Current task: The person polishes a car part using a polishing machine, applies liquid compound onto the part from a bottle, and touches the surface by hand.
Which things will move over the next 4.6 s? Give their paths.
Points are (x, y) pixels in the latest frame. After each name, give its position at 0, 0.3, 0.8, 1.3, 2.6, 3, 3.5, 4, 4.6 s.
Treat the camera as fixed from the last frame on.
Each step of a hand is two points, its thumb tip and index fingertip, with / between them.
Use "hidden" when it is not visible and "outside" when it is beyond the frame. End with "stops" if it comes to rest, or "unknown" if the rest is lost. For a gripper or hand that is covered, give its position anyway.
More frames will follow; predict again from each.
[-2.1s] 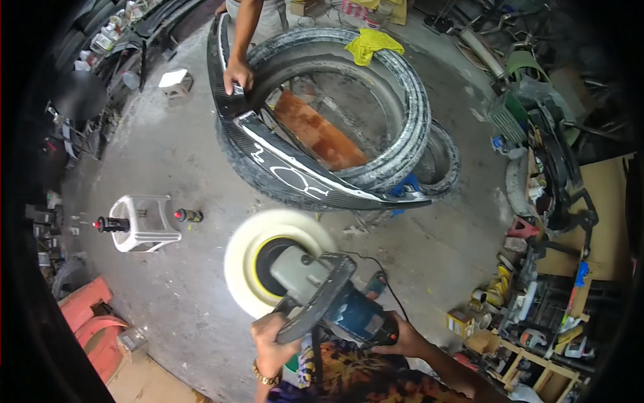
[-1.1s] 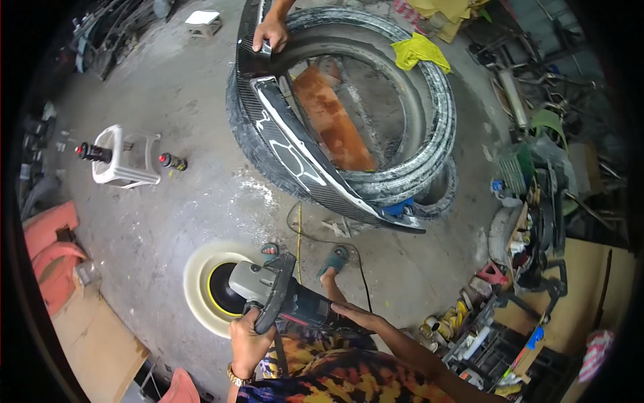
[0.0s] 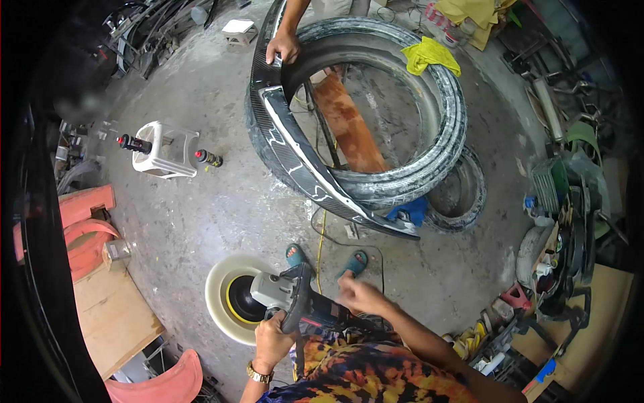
electric polisher with wool pad: (282, 298) (277, 306) (263, 300) (264, 292) (301, 247) (276, 221) (243, 192) (295, 249) (256, 205)
left hand: (295, 325)/(286, 325) (292, 331)/(283, 328) (276, 324)/(268, 322) (277, 318)/(270, 314) (275, 296)/(259, 294) (240, 264)/(226, 260) (209, 227)/(197, 225) (265, 299)/(250, 294) (221, 250)/(210, 242)
right hand: (338, 295)/(338, 287) (326, 195)/(341, 166) (293, 165)/(306, 128) (298, 174)/(313, 138) (347, 338)/(360, 308) (318, 314)/(336, 284) (290, 286)/(313, 259) (335, 339)/(354, 309) (301, 302)/(326, 272)

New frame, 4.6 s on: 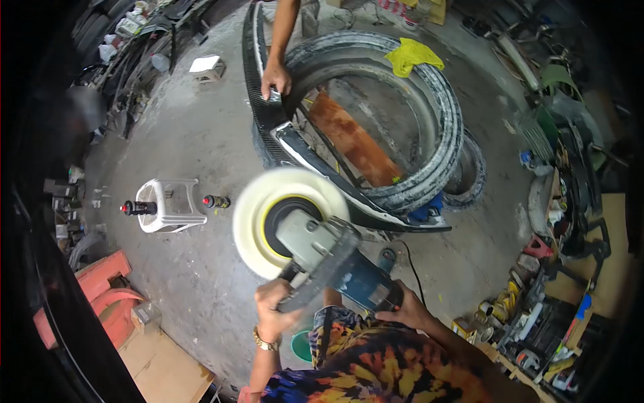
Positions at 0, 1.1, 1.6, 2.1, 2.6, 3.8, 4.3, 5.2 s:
electric polisher with wool pad: (314, 245) (415, 316) (443, 309) (453, 306) (480, 268) (476, 251) (479, 260) (500, 247)
left hand: (300, 296)/(288, 293) (427, 352)/(424, 355) (458, 332)/(455, 330) (479, 330)/(478, 317) (511, 281)/(510, 269) (516, 239)/(510, 238) (507, 261)/(506, 253) (534, 257)/(531, 249)
right hand: (376, 314)/(385, 281) (447, 350)/(439, 328) (461, 340)/(452, 326) (458, 342)/(446, 331) (479, 305)/(460, 313) (501, 272)/(484, 295) (503, 288)/(483, 305) (520, 242)/(510, 261)

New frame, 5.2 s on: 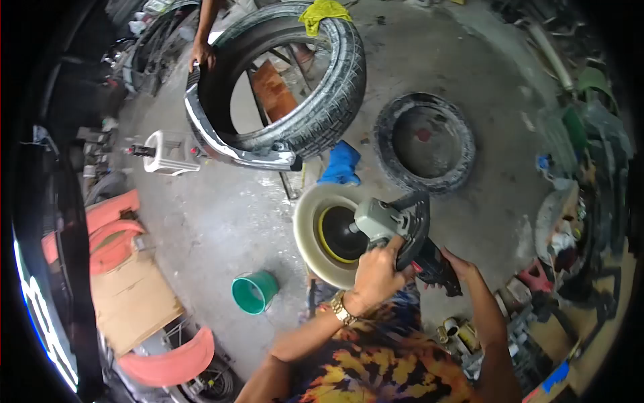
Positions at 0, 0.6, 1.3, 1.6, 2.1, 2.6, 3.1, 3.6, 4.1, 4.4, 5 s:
electric polisher with wool pad: (376, 232) (407, 200) (377, 235) (355, 255) (349, 243) (348, 243) (344, 246) (339, 247) (340, 247) (340, 253) (281, 305)
left hand: (409, 263)/(402, 246) (453, 223)/(447, 207) (406, 255)/(395, 250) (379, 268)/(367, 266) (378, 265)/(367, 262) (378, 265)/(365, 263) (374, 266)/(362, 266) (369, 268)/(357, 266) (370, 269)/(358, 266) (369, 274)/(357, 271) (284, 308)/(282, 309)
right hand: (444, 244)/(424, 267) (460, 233)/(433, 247) (344, 139)/(331, 128) (314, 139)/(309, 137) (319, 133)/(307, 134) (316, 135)/(307, 139) (316, 144)/(302, 140) (319, 141)/(303, 138) (313, 133)/(309, 139) (310, 133)/(307, 141) (321, 224)/(318, 217)

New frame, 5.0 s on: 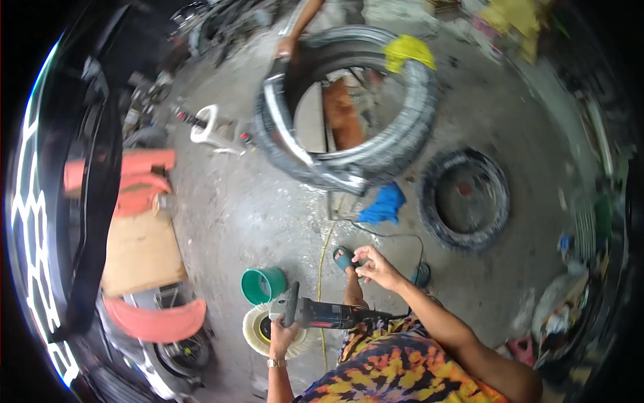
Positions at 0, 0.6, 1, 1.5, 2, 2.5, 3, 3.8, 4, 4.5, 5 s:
electric polisher with wool pad: (297, 315) (246, 295) (226, 289) (227, 256) (190, 206) (187, 186) (183, 172) (192, 166) (201, 181) (223, 213) (234, 259)
large black compound bottle with red nozzle: (193, 120) (193, 120) (193, 120) (193, 120) (193, 120) (193, 120) (193, 120) (181, 109) (168, 106) (171, 134) (336, 350)
left hand: (299, 319)/(296, 319) (252, 294)/(252, 299) (245, 292)/(243, 288) (235, 255)/(236, 255) (197, 208)/(198, 209) (188, 186)/(187, 190) (186, 172)/(184, 177) (185, 169)/(181, 174) (191, 178)/(188, 184) (205, 210)/(205, 216) (219, 251)/(218, 256)
right hand: (359, 261)/(357, 253) (247, 218)/(248, 215) (289, 244)/(285, 235) (271, 204)/(272, 197) (216, 171)/(219, 169) (199, 126)/(200, 132) (199, 114)/(196, 125) (177, 105)/(181, 110) (165, 102)/(168, 105) (169, 133)/(191, 116) (320, 353)/(374, 343)

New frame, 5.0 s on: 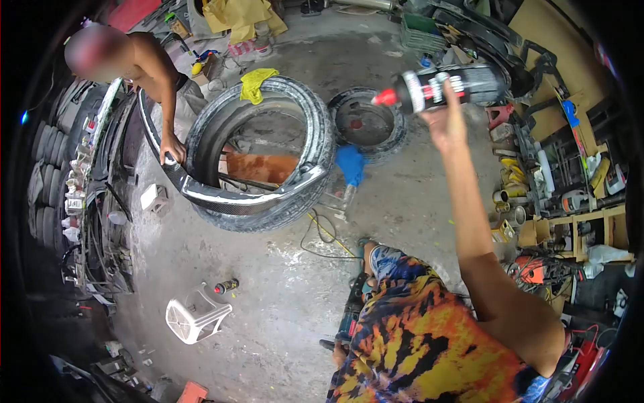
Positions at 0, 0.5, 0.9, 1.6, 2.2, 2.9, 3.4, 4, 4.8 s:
electric polisher with wool pad: (348, 320) (364, 296) (364, 297) (350, 298) (346, 301) (351, 300) (369, 294) (392, 292) (381, 300)
large black compound bottle with red nozzle: (445, 89) (389, 106) (387, 96) (388, 121) (380, 134) (408, 145) (465, 230) (461, 245) (458, 238)
left hand: (333, 334)/(338, 338) (356, 320)/(360, 324) (360, 318)/(364, 322) (347, 317)/(351, 320) (341, 326)/(344, 329) (283, 354)/(285, 357) (313, 306)/(312, 310) (396, 297)/(395, 300) (388, 307)/(387, 309)
right hand: (444, 81)/(440, 75) (374, 121)/(380, 114) (375, 113)/(381, 103) (369, 140)/(375, 131) (366, 145)/(370, 146) (399, 147)/(392, 151) (459, 228)/(456, 235) (457, 237)/(458, 233) (407, 215)/(403, 206)

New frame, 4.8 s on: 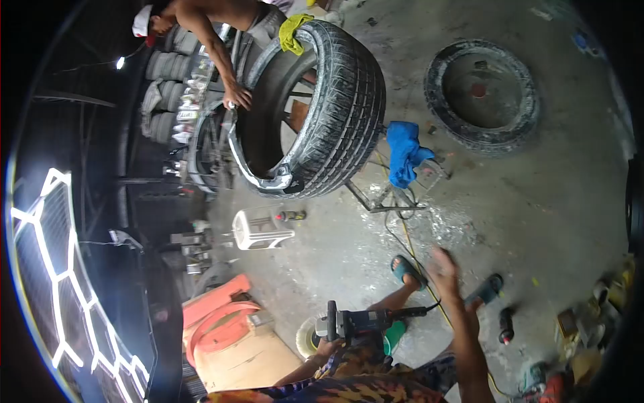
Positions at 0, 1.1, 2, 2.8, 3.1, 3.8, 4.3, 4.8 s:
electric polisher with wool pad: (344, 326) (336, 322) (294, 331) (236, 324) (228, 321) (332, 246) (356, 204) (366, 183)
left hand: (342, 338)/(341, 338) (351, 331)/(349, 334) (311, 384)/(308, 375) (220, 350)/(219, 354) (210, 349)/(211, 353) (332, 295)/(307, 298) (372, 250)/(348, 248) (395, 184)/(372, 182)
right hand: (434, 265)/(439, 248) (301, 216)/(301, 177) (292, 274)/(310, 283) (288, 335)/(310, 347) (289, 341)/(312, 340) (477, 278)/(461, 254) (483, 227)/(468, 217) (476, 173)/(462, 184)

